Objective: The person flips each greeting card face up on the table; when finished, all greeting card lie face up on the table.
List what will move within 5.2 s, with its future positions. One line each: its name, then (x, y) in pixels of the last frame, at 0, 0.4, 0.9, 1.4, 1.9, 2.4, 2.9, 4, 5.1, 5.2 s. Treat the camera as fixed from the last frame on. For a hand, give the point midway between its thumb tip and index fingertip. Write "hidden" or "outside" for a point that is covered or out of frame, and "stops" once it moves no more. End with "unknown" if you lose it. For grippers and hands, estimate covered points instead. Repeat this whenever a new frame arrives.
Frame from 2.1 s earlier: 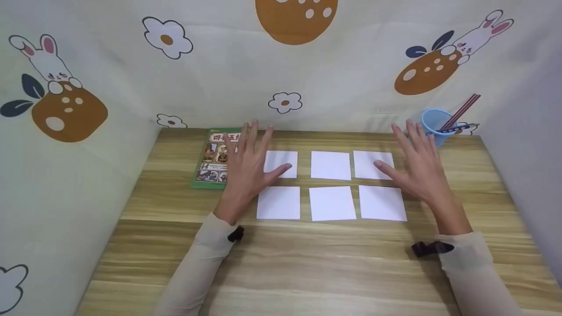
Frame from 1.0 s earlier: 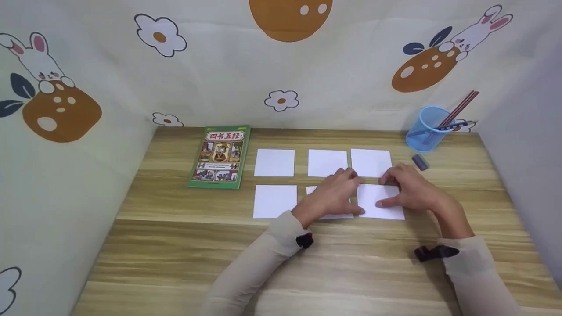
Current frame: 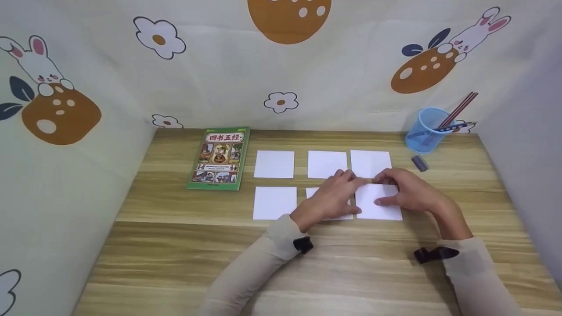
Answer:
sunflower greeting card: (329, 205) (329, 205) (329, 205) (329, 205) (329, 205) (329, 205) (329, 205) (329, 204) (322, 195) (318, 189)
left hand: (362, 199) (370, 184) (370, 183) (366, 190) (359, 199) (359, 205) (343, 197) (317, 205) (319, 173) (318, 171)
right hand: (371, 195) (376, 187) (384, 190) (381, 187) (374, 196) (375, 195) (371, 192) (325, 203) (325, 185) (327, 182)

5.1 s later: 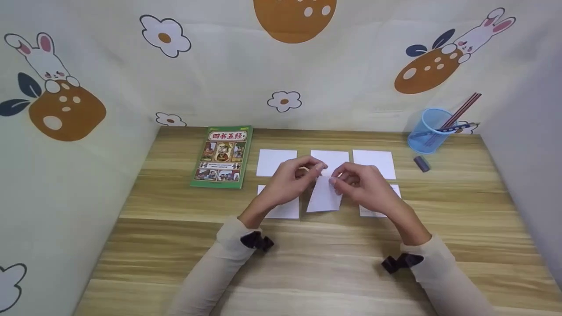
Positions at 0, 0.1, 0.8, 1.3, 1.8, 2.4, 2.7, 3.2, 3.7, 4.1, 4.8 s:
left hand: (322, 172) (321, 170) (318, 176) (313, 190) (313, 195) (312, 195) (301, 194) (276, 199) (274, 199) (271, 202) (269, 195)
right hand: (328, 184) (329, 181) (326, 179) (334, 193) (338, 195) (336, 195) (336, 195) (291, 203) (279, 205) (279, 204) (275, 193)

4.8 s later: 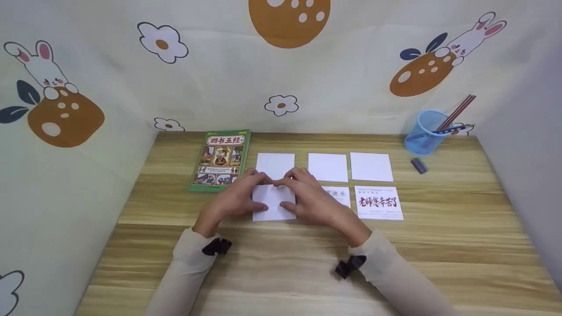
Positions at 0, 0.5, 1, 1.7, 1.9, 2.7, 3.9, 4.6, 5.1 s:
greeting card with red calligraphy 师恩难忘: (371, 167) (371, 167) (371, 167) (371, 167) (371, 167) (371, 167) (371, 167) (374, 164) (384, 160)
left hand: (267, 199) (270, 183) (270, 186) (255, 192) (255, 194) (266, 192) (356, 172) (365, 168) (386, 162)
right hand: (273, 197) (275, 189) (273, 202) (282, 201) (282, 201) (286, 198) (380, 175) (381, 174) (379, 162)

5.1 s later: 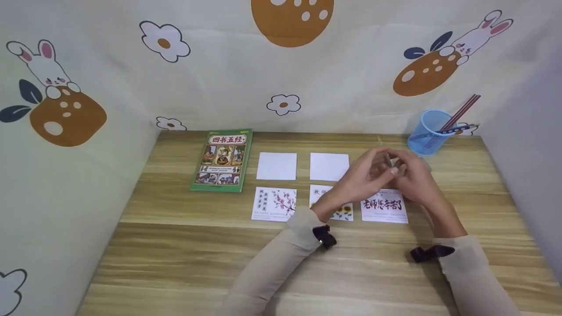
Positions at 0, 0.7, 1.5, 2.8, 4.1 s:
left hand: (388, 162) (374, 167) (370, 174) (316, 168) (313, 158)
right hand: (382, 162) (393, 159) (388, 168) (336, 178) (337, 174)

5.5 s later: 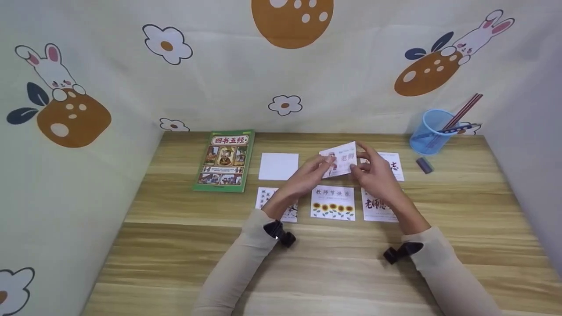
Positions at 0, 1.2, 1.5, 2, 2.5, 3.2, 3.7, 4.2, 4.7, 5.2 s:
greeting card with red calligraphy 桃李满天下: (278, 166) (278, 166) (278, 166) (280, 167) (280, 166) (284, 157) (296, 156) (286, 162) stops
left hand: (330, 161) (313, 153) (288, 153) (268, 156) (265, 153) (269, 151) (286, 166) (281, 178) (290, 187) (312, 211)
right hand: (349, 156) (340, 175) (325, 179) (292, 181) (289, 186) (288, 181) (298, 159) (293, 178) (314, 180) (343, 209)

